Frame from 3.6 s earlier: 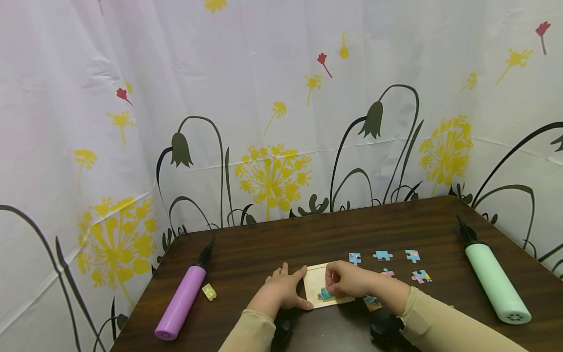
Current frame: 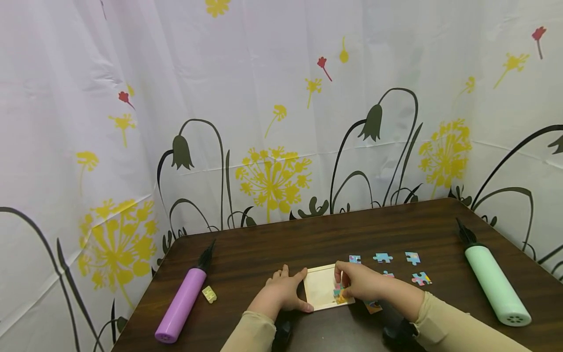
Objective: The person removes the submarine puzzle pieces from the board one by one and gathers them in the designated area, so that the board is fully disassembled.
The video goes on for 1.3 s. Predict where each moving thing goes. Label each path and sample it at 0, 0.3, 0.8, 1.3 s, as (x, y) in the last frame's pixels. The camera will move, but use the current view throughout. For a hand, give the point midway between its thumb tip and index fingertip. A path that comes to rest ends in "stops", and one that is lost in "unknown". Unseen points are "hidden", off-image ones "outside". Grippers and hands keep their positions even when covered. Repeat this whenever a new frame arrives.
orange and blue corner puzzle piece: (340, 294) (344, 292) (398, 286) hidden
right hand: (328, 287) (331, 280) (381, 274) unknown

